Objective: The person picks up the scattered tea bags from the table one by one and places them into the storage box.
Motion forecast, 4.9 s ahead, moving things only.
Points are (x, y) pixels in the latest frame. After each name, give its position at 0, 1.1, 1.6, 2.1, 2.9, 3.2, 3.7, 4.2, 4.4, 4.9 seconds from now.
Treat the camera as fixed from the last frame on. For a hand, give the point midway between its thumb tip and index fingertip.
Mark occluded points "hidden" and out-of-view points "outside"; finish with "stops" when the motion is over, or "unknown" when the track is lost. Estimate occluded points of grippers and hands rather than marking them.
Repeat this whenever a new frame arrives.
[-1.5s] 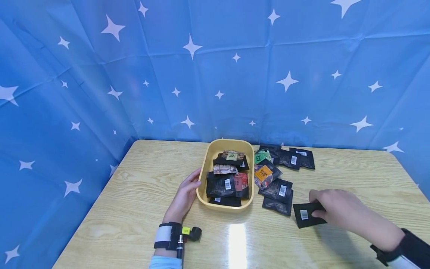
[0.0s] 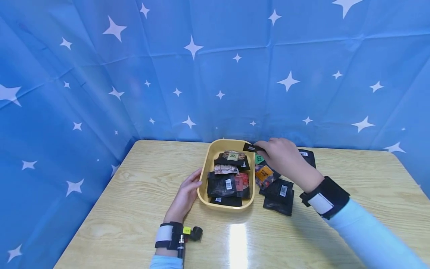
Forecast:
black tea bag with pinkish-brown label: (253, 148) (226, 160) (228, 161) (232, 160) stops
black tea bag with orange label: (266, 176) (266, 176) (266, 176) (266, 176) (266, 176) (266, 176) (266, 174) (265, 173) (266, 169) (270, 152)
right hand: (254, 151) (226, 161) (226, 157) (242, 147) (262, 155) (260, 165) (259, 172) (260, 169) (263, 163) (268, 150)

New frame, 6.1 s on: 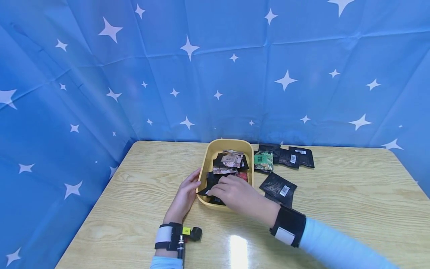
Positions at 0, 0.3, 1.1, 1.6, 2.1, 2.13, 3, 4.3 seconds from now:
black tea bag with barcode: (278, 188) (278, 188) (278, 188) (278, 188) (274, 185) (273, 185) (276, 182) (229, 184)
right hand: (213, 193) (210, 197) (235, 183) (265, 176) (275, 184) (274, 184) (277, 182) (230, 184)

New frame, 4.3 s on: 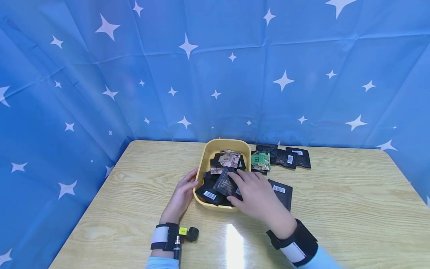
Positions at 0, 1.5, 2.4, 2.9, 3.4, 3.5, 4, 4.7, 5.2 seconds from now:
black tea bag with barcode and pinkish label: (282, 195) (282, 195) (277, 195) (278, 195) (280, 186) (282, 178) (266, 149) (221, 161) (215, 166)
right hand: (227, 184) (252, 180) (276, 192) (277, 191) (280, 181) (282, 177) (270, 151) (222, 159) (216, 170)

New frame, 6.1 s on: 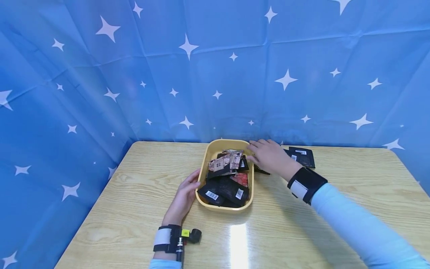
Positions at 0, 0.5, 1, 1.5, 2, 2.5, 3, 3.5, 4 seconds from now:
black tea bag with green label: (263, 159) (262, 160) (263, 160) (265, 157) (274, 148) (259, 149) (231, 168) (218, 188) (216, 189)
right hand: (245, 153) (260, 155) (259, 160) (262, 159) (274, 149) (259, 151) (233, 170) (219, 191) (217, 192)

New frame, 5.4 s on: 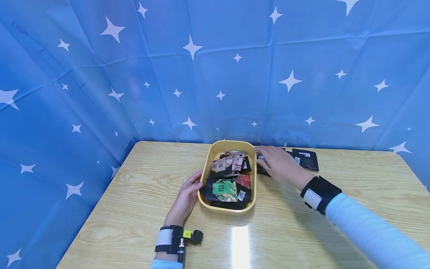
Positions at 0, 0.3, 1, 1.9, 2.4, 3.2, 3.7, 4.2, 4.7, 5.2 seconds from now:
black tea bag with barcode: (262, 165) (264, 164) (264, 163) (268, 158) (268, 143) (227, 159) (224, 166) stops
right hand: (254, 154) (259, 157) (260, 165) (273, 159) (272, 146) (233, 160) (226, 172) (226, 166) (245, 151) (263, 152)

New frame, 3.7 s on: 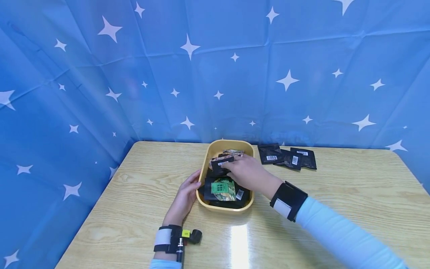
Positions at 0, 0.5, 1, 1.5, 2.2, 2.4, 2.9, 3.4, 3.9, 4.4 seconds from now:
black tea bag with barcode: (270, 153) (270, 153) (267, 153) (264, 153) (266, 153) (266, 153) (267, 149) (258, 149) (239, 175) (227, 189)
right hand: (224, 171) (224, 165) (243, 150) (261, 151) (264, 155) (267, 155) (268, 150) (261, 150) (240, 176) (228, 192)

